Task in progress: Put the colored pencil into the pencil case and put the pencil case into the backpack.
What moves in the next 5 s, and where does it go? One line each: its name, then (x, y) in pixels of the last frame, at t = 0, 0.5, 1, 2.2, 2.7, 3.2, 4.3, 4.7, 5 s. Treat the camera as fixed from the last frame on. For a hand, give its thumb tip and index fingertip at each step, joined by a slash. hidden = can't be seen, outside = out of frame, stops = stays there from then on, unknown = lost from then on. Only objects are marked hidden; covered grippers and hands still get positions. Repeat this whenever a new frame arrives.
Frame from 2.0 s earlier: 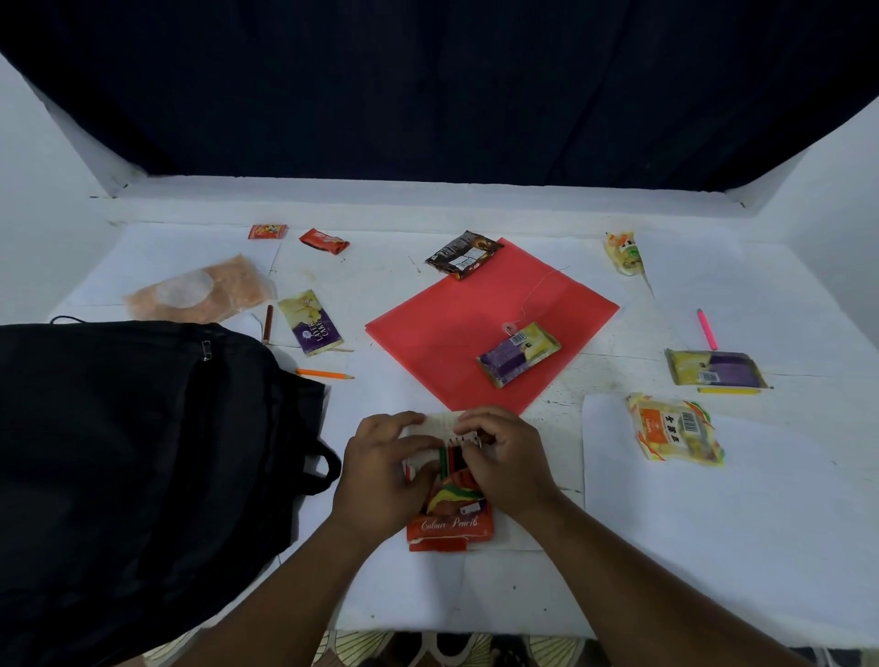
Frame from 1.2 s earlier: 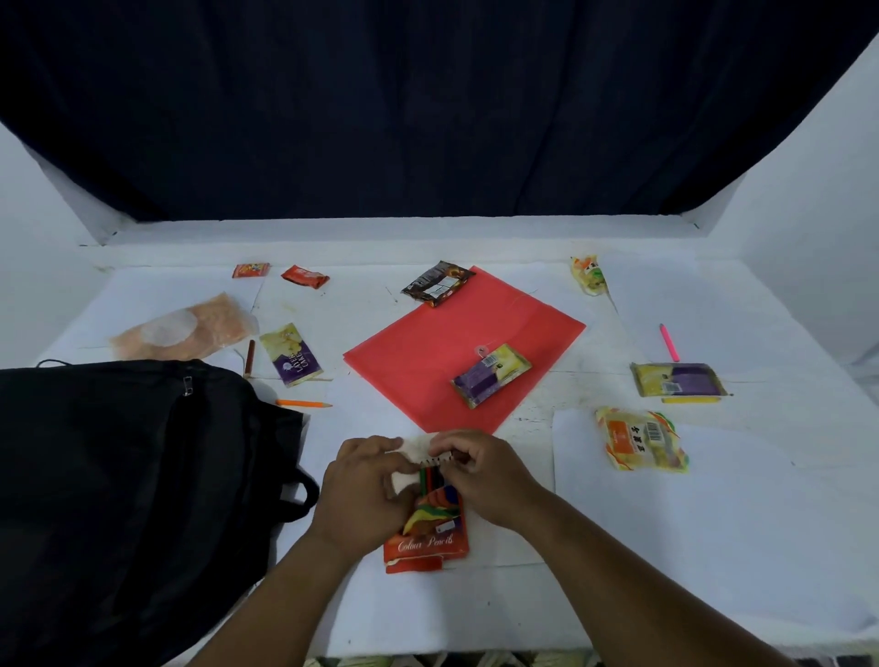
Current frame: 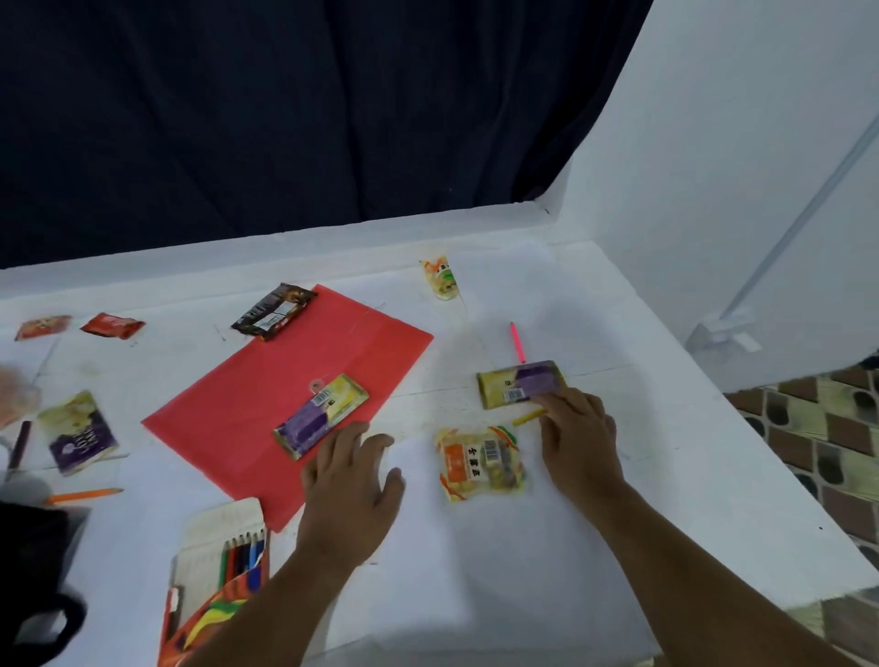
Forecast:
red colored pencil box: (217, 594) (217, 594) (217, 594) (213, 617) (216, 617) (217, 606) stops
yellow colored pencil: (536, 414) (540, 402) (391, 452) (213, 555) (218, 566) (214, 574) stops
pink colored pencil: (518, 342) (518, 342) (518, 342) (518, 342) (518, 342) (518, 342) (508, 335) (450, 383) (348, 450)
left hand: (393, 472)/(388, 445) (395, 470)/(390, 446) (236, 490)/(239, 467) (169, 602)/(189, 550) (171, 597)/(188, 550) (185, 569)/(194, 531) (410, 460)/(403, 437) (374, 447)/(367, 422) (204, 507)/(209, 494)
right hand: (552, 429)/(536, 403) (551, 409)/(540, 401) (389, 458)/(381, 452) (195, 577)/(221, 522) (204, 578)/(210, 546) (275, 498)/(250, 487) (521, 347)/(515, 331) (458, 390)/(450, 387) (346, 463)/(347, 468)

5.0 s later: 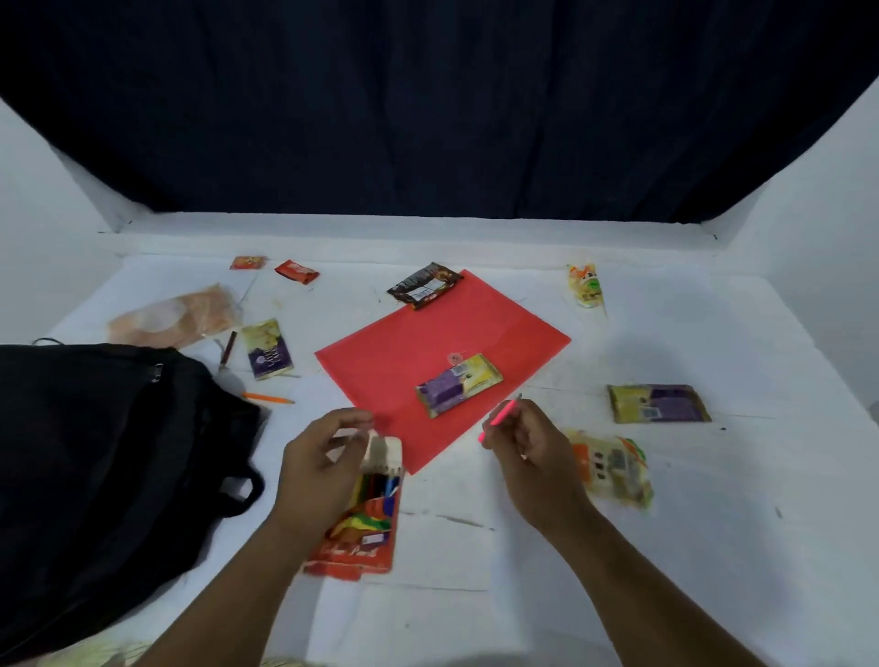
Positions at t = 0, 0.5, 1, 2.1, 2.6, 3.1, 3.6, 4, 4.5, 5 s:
red colored pencil box: (361, 517) (361, 517) (359, 525) (363, 520) (368, 522) (369, 523) (374, 525) (377, 522) (382, 513) (386, 528)
pink colored pencil: (500, 417) (362, 450) (347, 490) stops
orange colored pencil: (269, 399) (269, 399) (269, 399) (285, 409) (319, 460) (340, 483) (341, 492) stops
left hand: (366, 431)/(372, 422) (316, 493)/(326, 471) (314, 494)/(324, 472) (265, 408)/(281, 406) (319, 439)/(325, 426) (333, 450)/(341, 442) (335, 489)/(344, 470) (343, 496)/(346, 483) (310, 465)/(327, 446) (205, 378)/(210, 368)
right hand: (490, 429)/(492, 433) (351, 455)/(373, 406) (349, 480)/(360, 442) (340, 487)/(355, 466) (366, 477)/(360, 463) (363, 476)/(362, 463) (368, 474)/(366, 463) (367, 472)/(366, 463) (363, 450)/(363, 471) (310, 397)/(304, 409)

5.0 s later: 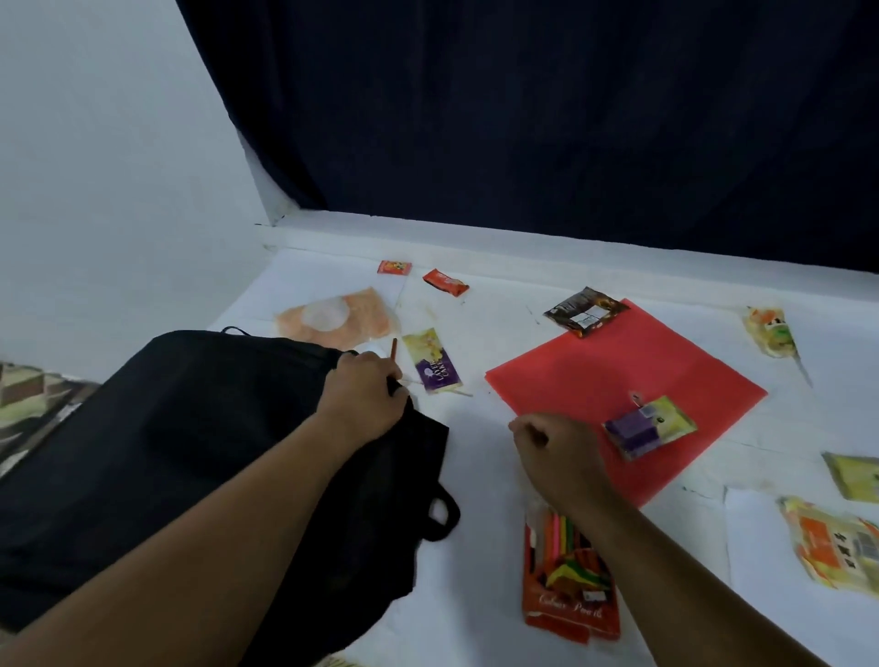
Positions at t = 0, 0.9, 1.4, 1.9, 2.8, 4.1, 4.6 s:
brown colored pencil: (393, 353) (432, 363) (513, 446) (591, 478) (543, 512) (539, 539) (544, 539)
left hand: (401, 388)/(399, 377) (416, 379)/(411, 387) (478, 448)/(485, 429) (534, 551)/(531, 505) (532, 554)/(524, 501) (532, 554)/(523, 502) (531, 547)/(523, 501)
right hand: (517, 424)/(507, 436) (486, 382)/(479, 358) (527, 448)/(524, 435) (578, 485)/(609, 434) (538, 514)/(545, 484) (542, 524)/(544, 502) (562, 503)/(551, 495)

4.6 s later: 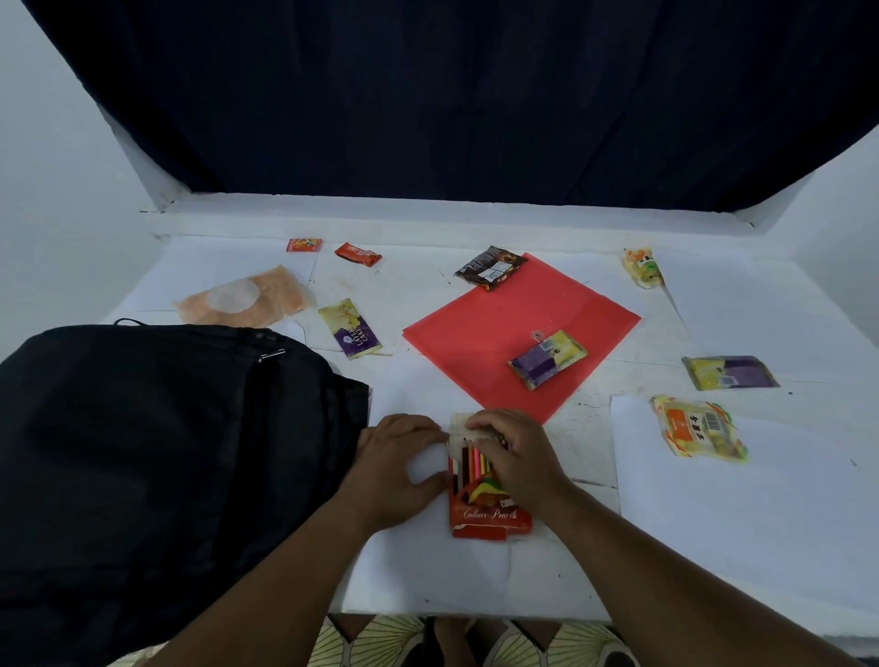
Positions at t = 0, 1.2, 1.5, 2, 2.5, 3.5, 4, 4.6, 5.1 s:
red colored pencil box: (488, 484) (489, 486) (484, 487) (487, 494) (501, 489) (315, 399) (290, 395) (182, 411) (146, 391)
black backpack: (168, 479) (168, 479) (168, 479) (168, 479) (168, 479) (147, 483) (142, 495) (144, 489) (130, 460)
left hand: (453, 473)/(445, 438) (459, 532)/(444, 502) (460, 523)/(441, 501) (456, 512)/(436, 494) (450, 493)/(416, 464) (12, 391)/(18, 397) (197, 434)/(109, 403) (1, 389)/(25, 383) outside
right hand: (477, 431)/(468, 428) (491, 491)/(509, 418) (499, 472)/(498, 436) (514, 457)/(514, 427) (534, 467)/(523, 457) (333, 383)/(326, 371) (294, 379)/(300, 366) (192, 392)/(195, 376) (138, 381)/(165, 361)

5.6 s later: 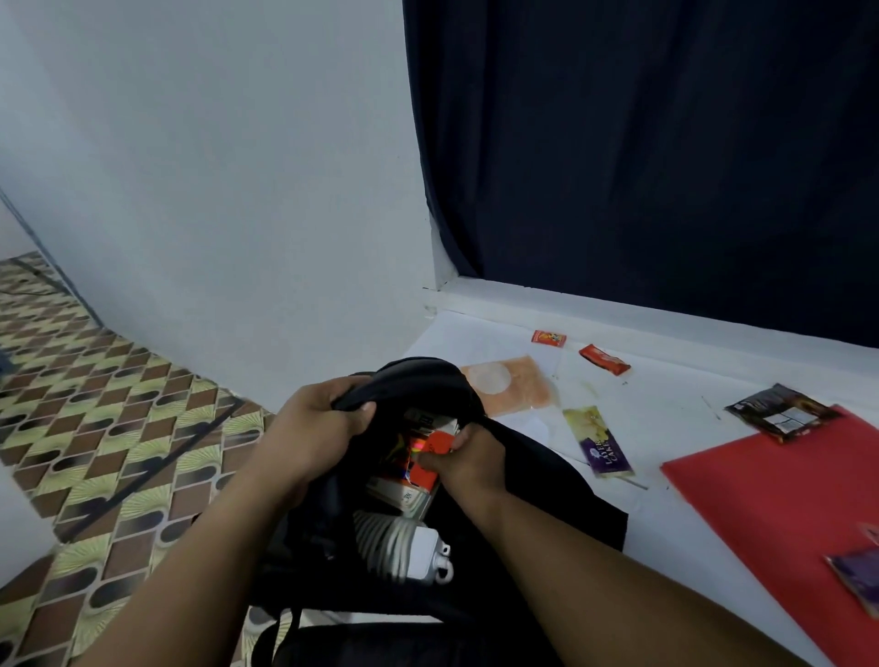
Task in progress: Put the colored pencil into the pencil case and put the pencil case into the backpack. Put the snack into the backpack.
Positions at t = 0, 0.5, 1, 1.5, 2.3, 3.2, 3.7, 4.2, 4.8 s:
black backpack: (412, 523) (394, 525) (394, 529) (414, 538) (414, 538) (385, 532) (389, 529) (384, 522) (386, 519)
purple and yellow snack packet: (858, 578) (858, 578) (858, 578) (858, 578) outside (635, 524) (492, 523) (455, 485) (453, 498)
left hand: (369, 407)/(395, 391) (410, 440)/(412, 412) (458, 433)/(440, 422) (635, 598)/(578, 558) (634, 586)/(579, 532) (515, 553)/(486, 484) (439, 434)/(438, 433) (423, 424)/(423, 423) (431, 451)/(432, 454)
right hand: (415, 459)/(447, 450) (441, 447)/(441, 468) (601, 500)/(588, 497) (781, 577)/(772, 554) outside (642, 513)/(656, 491) (484, 499)/(484, 476) (457, 494)/(453, 442) (479, 514)/(454, 484)

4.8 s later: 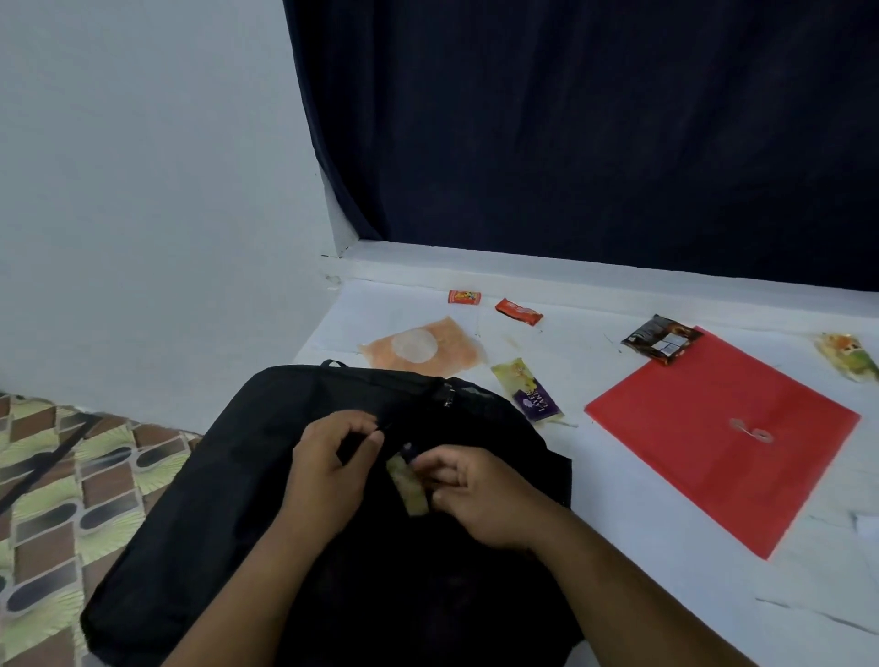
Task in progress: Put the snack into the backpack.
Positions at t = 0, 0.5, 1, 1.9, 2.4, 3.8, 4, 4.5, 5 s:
black backpack: (336, 523) (345, 521) (354, 533) (340, 532) (336, 531) (348, 530) (341, 530) (332, 521) (332, 521)
purple and yellow snack packet: (526, 389) (526, 389) (512, 393) (445, 455) (432, 482) (404, 459) (408, 464) hidden hidden
left hand: (375, 438)/(380, 441) (376, 424)/(381, 433) (375, 424)/(377, 434) (368, 420)/(374, 425) (372, 423)/(375, 422) (379, 415)/(384, 417) (379, 434)/(385, 439) (435, 449)/(392, 398) (425, 440)/(393, 403)
right hand: (438, 491)/(407, 467) (535, 370)/(523, 356) (516, 398)/(519, 394) (451, 459)/(444, 456) (433, 465)/(421, 466) (421, 484)/(395, 434) (442, 452)/(421, 437) (506, 354)/(494, 337) (514, 345)/(526, 319)

